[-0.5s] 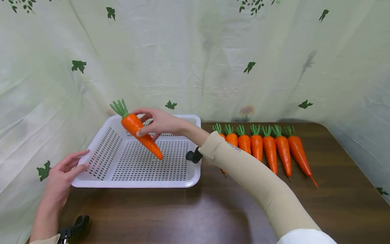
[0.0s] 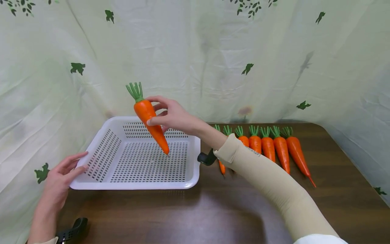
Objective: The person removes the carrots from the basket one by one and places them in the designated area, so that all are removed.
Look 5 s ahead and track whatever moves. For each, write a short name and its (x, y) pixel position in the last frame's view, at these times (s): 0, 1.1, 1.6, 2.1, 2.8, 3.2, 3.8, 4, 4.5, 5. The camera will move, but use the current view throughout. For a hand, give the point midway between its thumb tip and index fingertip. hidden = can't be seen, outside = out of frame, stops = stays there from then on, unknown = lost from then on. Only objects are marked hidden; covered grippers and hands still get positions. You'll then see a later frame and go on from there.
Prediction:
orange carrot with green top: (150, 121) (193, 124) (216, 130) (237, 135) (267, 141) (284, 146) (307, 147) (312, 148) (316, 151) (315, 153)
right hand: (141, 112) (185, 113) (209, 118) (229, 123) (260, 130) (277, 134) (299, 137) (304, 139) (307, 142) (307, 146)

